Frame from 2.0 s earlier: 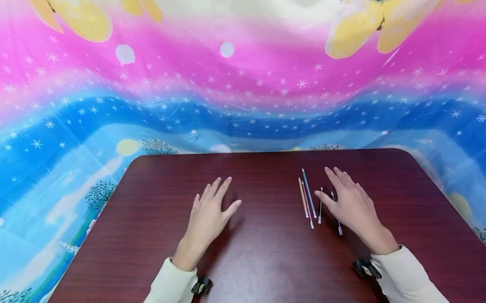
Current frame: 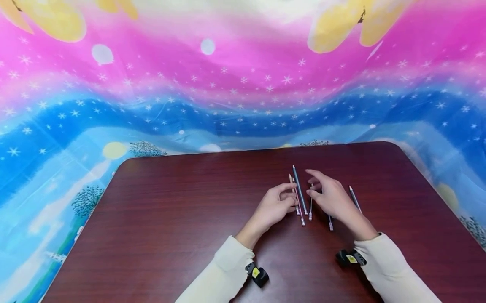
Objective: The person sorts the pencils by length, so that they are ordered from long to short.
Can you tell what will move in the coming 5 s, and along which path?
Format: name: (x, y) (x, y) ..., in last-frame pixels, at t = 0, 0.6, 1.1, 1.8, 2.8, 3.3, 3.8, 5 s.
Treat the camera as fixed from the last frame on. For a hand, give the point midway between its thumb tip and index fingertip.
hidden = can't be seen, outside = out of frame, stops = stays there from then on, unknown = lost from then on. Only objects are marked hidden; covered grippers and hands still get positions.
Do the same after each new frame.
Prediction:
long teal pencil: (300, 189) (300, 189) (300, 190) (299, 189) (300, 189) (301, 188) (301, 188) (310, 186)
red pencil: (298, 202) (298, 202) (298, 202) (301, 202) (298, 201) (298, 205) hidden (299, 183)

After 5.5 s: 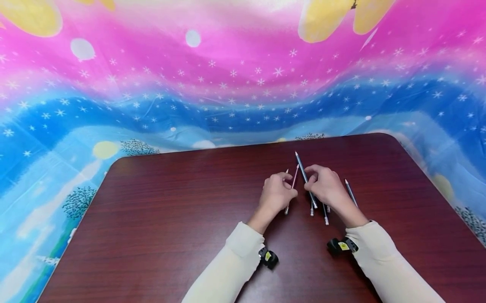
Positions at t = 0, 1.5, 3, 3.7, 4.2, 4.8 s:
long teal pencil: (306, 180) (290, 184) (252, 188) (245, 188) (234, 189) (217, 191)
red pencil: (292, 189) (265, 188) (218, 191) (215, 190) (202, 194) (190, 198)
left hand: (296, 186) (268, 184) (220, 187) (216, 186) (204, 190) (191, 194)
right hand: (309, 178) (292, 181) (255, 185) (247, 187) (236, 187) (220, 189)

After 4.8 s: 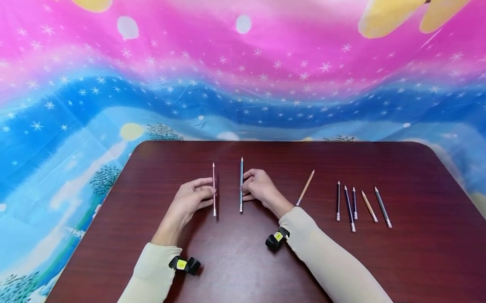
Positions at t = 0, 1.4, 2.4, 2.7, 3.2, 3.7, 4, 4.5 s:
long teal pencil: (241, 185) (228, 186) (232, 184) (247, 175) stops
red pencil: (214, 189) (206, 192) (213, 191) (218, 189) (230, 186) (244, 182) (247, 180) (252, 181)
left hand: (216, 185) (211, 188) (214, 188) (217, 187) (227, 185) (238, 180) stops
right hand: (244, 184) (235, 182) (235, 182) (241, 182) (255, 183) (270, 185) (272, 187) (273, 188)

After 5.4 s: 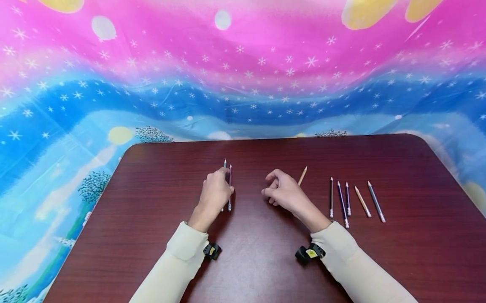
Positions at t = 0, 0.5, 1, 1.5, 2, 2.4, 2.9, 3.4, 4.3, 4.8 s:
left hand: (233, 180) (232, 181) (232, 182) (232, 180) (236, 181) (239, 185) (249, 185) (266, 188) (294, 188) (300, 186)
right hand: (266, 187) (267, 187) (267, 187) (272, 186) (285, 185) (303, 185) (328, 187) (341, 190) (346, 192) (345, 194)

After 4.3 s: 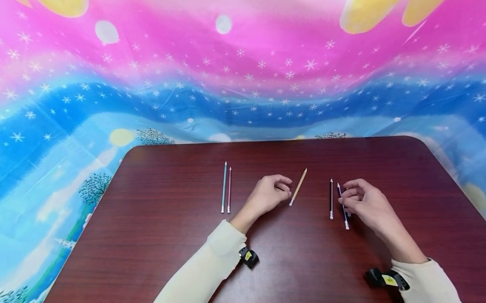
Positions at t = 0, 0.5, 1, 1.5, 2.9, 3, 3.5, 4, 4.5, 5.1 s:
long yellow pencil: (298, 187) (298, 187) (298, 186) (299, 187) (297, 185) (297, 185) (298, 186) (290, 189) (280, 189) (273, 189)
long dark blue pencil: (342, 206) (342, 206) (339, 204) (337, 203) (335, 200) (335, 200) (335, 203) (322, 199) (301, 195) (288, 190)
left hand: (294, 189) (300, 188) (303, 187) (303, 187) (300, 187) (300, 188) (299, 192) (294, 194) (284, 193) (278, 193)
right hand: (345, 194) (345, 196) (341, 196) (340, 196) (340, 195) (341, 196) (338, 196) (328, 194) (307, 190) (291, 187)

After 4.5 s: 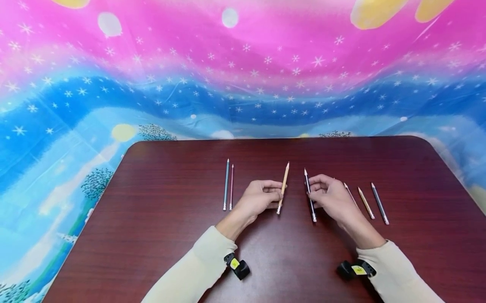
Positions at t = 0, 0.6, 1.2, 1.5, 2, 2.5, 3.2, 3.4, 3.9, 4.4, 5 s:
long yellow pencil: (283, 188) (276, 188) (276, 187) (274, 187) (264, 188) (250, 186) (243, 188) (244, 189) (244, 191) (242, 190) (240, 189)
long dark blue pencil: (310, 195) (294, 191) (287, 190) (285, 190) (280, 191) (277, 191) (274, 193) stops
left hand: (287, 192) (282, 192) (281, 192) (279, 191) (268, 192) (253, 187) (244, 189) (247, 190) (249, 194) (247, 193) (244, 191)
right hand: (311, 189) (295, 186) (288, 186) (286, 185) (282, 186) (279, 186) (276, 188) stops

